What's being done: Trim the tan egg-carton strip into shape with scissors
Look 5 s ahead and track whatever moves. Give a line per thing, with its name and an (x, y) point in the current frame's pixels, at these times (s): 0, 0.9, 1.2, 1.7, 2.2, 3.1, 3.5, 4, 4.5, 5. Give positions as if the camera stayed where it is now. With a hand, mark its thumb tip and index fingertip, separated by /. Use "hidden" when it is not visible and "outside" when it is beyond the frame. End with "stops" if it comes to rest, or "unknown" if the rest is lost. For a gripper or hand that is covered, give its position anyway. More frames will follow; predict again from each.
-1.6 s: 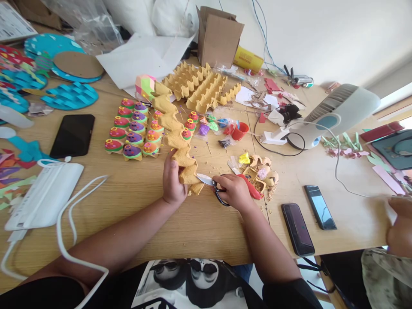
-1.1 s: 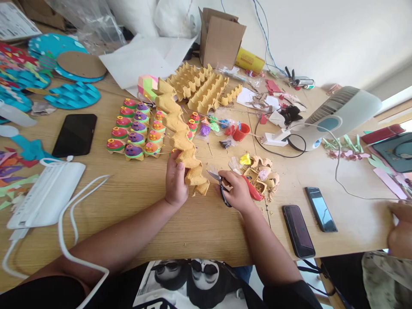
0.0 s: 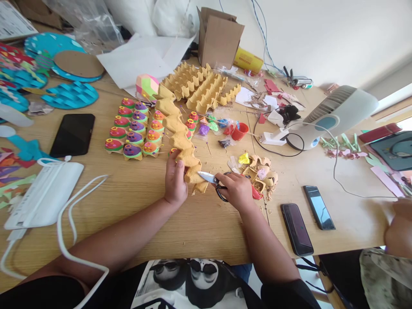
tan egg-carton strip: (181, 140) (209, 150) (207, 148) (210, 150) (212, 159) (198, 159) (198, 163) (199, 163) (198, 162) (205, 168)
black-handled scissors: (216, 183) (230, 175) (231, 174) (227, 177) (233, 175) (216, 176) (215, 180) (216, 178) (217, 178) (230, 175)
left hand: (180, 159)/(182, 148) (208, 175)/(203, 160) (207, 174)/(201, 160) (210, 178)/(203, 161) (213, 182)/(207, 167) (189, 165)/(194, 158) (190, 165)/(196, 159) (188, 165)/(197, 158) (189, 164)/(195, 159) (200, 169)/(203, 163)
right hand: (214, 183)/(213, 177) (215, 177)/(221, 172) (219, 174)/(225, 168) (218, 179)/(221, 173) (219, 178)/(223, 172) (213, 186)/(211, 175) (214, 184)/(213, 176) (216, 183)/(214, 175) (215, 181)/(215, 174) (219, 176)/(220, 168)

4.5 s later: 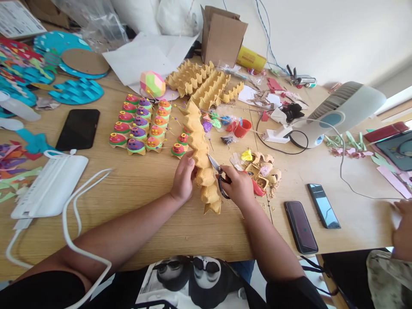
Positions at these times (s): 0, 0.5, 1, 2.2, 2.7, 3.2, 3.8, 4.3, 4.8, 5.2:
tan egg-carton strip: (201, 157) (208, 163) (214, 173) (202, 184) (206, 179) (200, 172) (203, 173) (203, 173) (203, 179) (209, 182)
black-handled scissors: (220, 173) (233, 170) (236, 170) (222, 168) (225, 171) (220, 171) (216, 176) (217, 176) (229, 169) (231, 169)
left hand: (192, 158)/(198, 154) (204, 164)/(206, 158) (206, 163)/(211, 158) (202, 153)/(208, 163) (200, 152)/(207, 159) (192, 152)/(196, 159) (195, 155)/(198, 159) (196, 155)/(198, 161) (199, 152)/(204, 158) (207, 160)/(210, 166)
right hand: (217, 176)/(218, 170) (222, 170)/(223, 164) (223, 172)/(222, 164) (217, 172)/(220, 165) (216, 173)/(219, 170) (215, 177)/(215, 171) (212, 180)/(212, 175) (212, 179)/(212, 177) (218, 171)/(222, 166) (218, 173)/(222, 166)

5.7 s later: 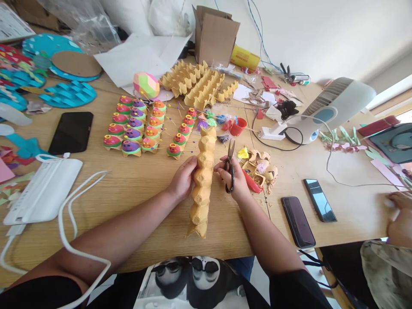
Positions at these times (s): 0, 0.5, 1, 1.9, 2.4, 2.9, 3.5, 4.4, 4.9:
tan egg-carton strip: (203, 180) (204, 179) (208, 185) (208, 182) (209, 182) (205, 192) (200, 187) (189, 188) (188, 189)
black-handled scissors: (229, 165) (226, 166) (231, 164) (230, 167) (233, 164) (227, 168) (219, 168) (217, 170) (217, 171)
left hand: (199, 156)/(202, 164) (200, 157)/(204, 164) (204, 161)/(209, 166) (203, 162)/(205, 168) (204, 163)/(207, 170) (201, 158)/(209, 159) (196, 152)/(200, 155) (194, 150)/(197, 158) (195, 150)/(197, 157)
right hand: (218, 168)/(222, 161) (215, 171)/(218, 163) (216, 168)/(223, 160) (215, 170)/(224, 161) (220, 166)/(225, 160) (214, 171)/(218, 165) (213, 170)/(211, 168) (208, 173)/(210, 171) (208, 175)/(210, 172)

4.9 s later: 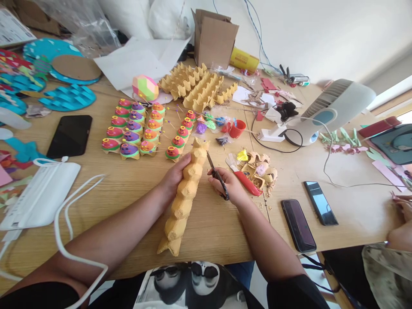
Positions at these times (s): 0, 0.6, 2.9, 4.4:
tan egg-carton strip: (186, 192) (185, 193) (188, 177) (151, 162)
black-handled scissors: (216, 174) (216, 174) (250, 164) (214, 183)
left hand: (193, 153)/(196, 160) (194, 153)/(196, 161) (211, 172)/(212, 166) (189, 155)/(190, 155)
right hand: (206, 178)/(208, 175) (205, 177)/(210, 179) (237, 160)/(245, 158) (203, 185)/(208, 182)

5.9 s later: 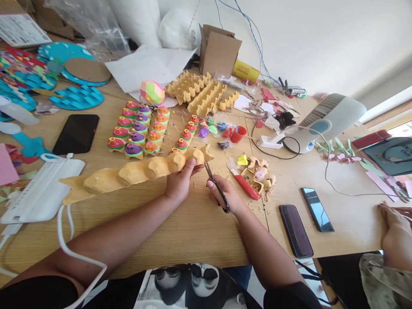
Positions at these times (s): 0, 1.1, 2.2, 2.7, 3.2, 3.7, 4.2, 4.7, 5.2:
tan egg-carton strip: (148, 169) (158, 167) (151, 173) (150, 174) (149, 175) (156, 172) (149, 173) (146, 175) (145, 176)
left hand: (194, 158)/(195, 158) (196, 157)/(198, 163) (200, 163)/(201, 166) (201, 166)/(203, 170) (199, 165)/(201, 169) (189, 166)/(204, 171) (195, 162)/(196, 165) (198, 165)/(199, 173) (204, 168)/(203, 178)
right hand: (206, 180)/(209, 189) (205, 181)/(210, 179) (207, 182)/(211, 185) (207, 181)/(213, 185) (205, 180)/(212, 184) (204, 181)/(211, 176) (202, 185)/(208, 181) (202, 186)/(209, 187) (203, 184)/(208, 183)

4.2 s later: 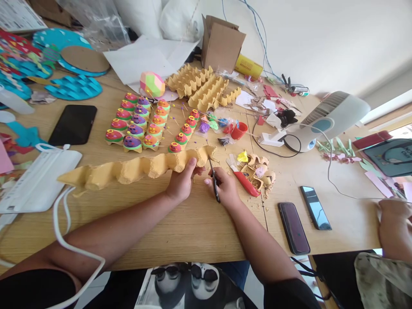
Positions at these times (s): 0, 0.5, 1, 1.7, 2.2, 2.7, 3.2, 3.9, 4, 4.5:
tan egg-carton strip: (148, 167) (144, 169) (144, 170) (146, 172) (144, 170) (142, 170) (145, 179) (150, 172) (151, 173) (150, 175)
left hand: (195, 156)/(196, 160) (198, 160)/(198, 168) (204, 163)/(203, 174) (202, 161)/(201, 168) (200, 162)/(199, 166) (200, 162)/(198, 169) (205, 166)/(200, 169) (209, 168)/(204, 170) stops
right hand: (201, 180)/(208, 177) (201, 182)/(208, 182) (202, 180)/(207, 179) (204, 176)/(207, 179) (205, 176)/(208, 180) (204, 179)/(208, 183) (206, 176)/(209, 180) (215, 170)/(213, 184) (215, 170)/(212, 182) (215, 171)/(214, 180)

